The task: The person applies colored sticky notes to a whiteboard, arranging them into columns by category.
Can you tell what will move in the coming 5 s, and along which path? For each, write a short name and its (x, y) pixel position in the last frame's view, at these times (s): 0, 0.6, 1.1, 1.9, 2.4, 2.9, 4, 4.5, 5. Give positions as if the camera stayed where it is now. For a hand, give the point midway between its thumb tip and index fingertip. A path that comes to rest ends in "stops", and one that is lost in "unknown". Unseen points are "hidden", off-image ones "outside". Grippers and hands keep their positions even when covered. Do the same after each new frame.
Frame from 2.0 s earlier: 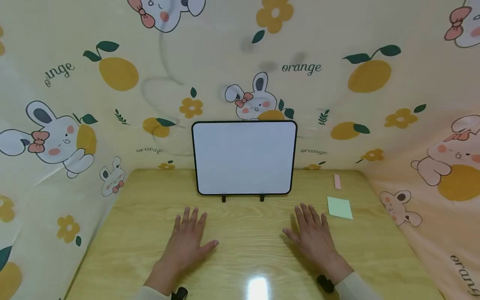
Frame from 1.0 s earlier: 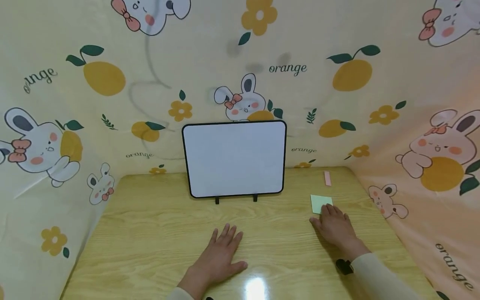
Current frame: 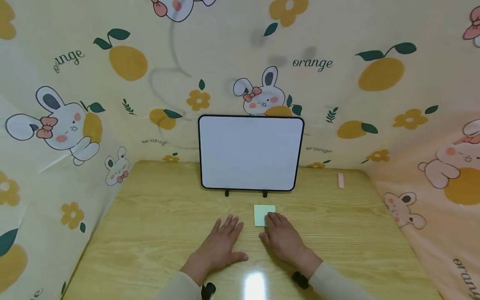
green sticky note pad: (265, 215) (246, 223) (245, 223) (244, 224) (244, 224) (244, 224) hidden hidden hidden
right hand: (268, 224) (251, 235) (254, 233) (253, 233) (253, 232) (254, 233) (256, 228) (259, 226) (260, 224)

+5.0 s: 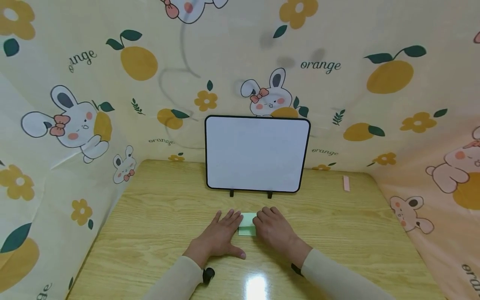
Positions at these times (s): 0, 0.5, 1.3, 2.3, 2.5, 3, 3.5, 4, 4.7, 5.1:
green sticky note: (249, 220) (249, 219) (249, 217) (249, 214) (249, 212) (248, 207) (249, 205) (249, 203) (247, 190) (242, 158)
right hand: (265, 225) (265, 224) (266, 221) (264, 214) (265, 210) (265, 203) (265, 200) (265, 198) (262, 191) (259, 164)

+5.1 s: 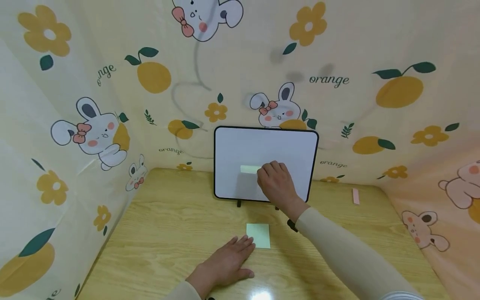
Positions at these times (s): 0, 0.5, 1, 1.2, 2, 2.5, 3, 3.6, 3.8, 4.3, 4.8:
green sticky note: (251, 169) (248, 155) (248, 153) (247, 154) (248, 156) stops
right hand: (267, 175) (263, 161) (262, 159) (262, 160) (261, 163) (254, 161) (257, 163) (258, 169) unknown

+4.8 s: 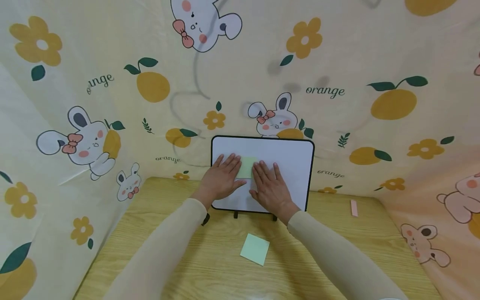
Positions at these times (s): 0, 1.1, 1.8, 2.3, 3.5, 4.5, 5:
left hand: (248, 171) (249, 173) (242, 175) (246, 187) (250, 237) unknown

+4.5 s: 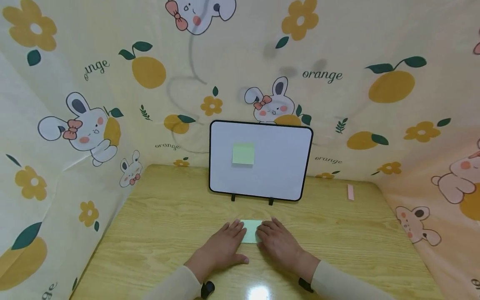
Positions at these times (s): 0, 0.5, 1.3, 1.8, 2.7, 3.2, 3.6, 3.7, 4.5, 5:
right hand: (262, 238) (261, 241) (261, 241) (261, 241) (265, 235) (265, 233) (264, 232) (264, 231) (262, 228) (262, 217)

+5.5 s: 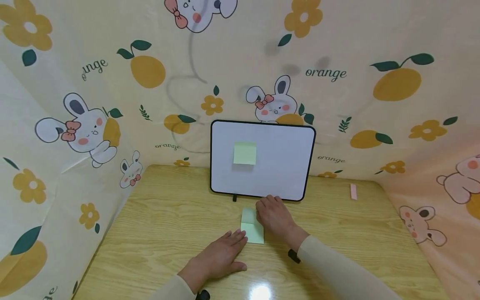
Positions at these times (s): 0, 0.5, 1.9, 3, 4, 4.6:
green sticky note: (251, 216) (252, 212) (243, 173) (241, 179) (243, 178) (247, 181)
right hand: (264, 211) (267, 206) (256, 182) (247, 186) (254, 185) (255, 186)

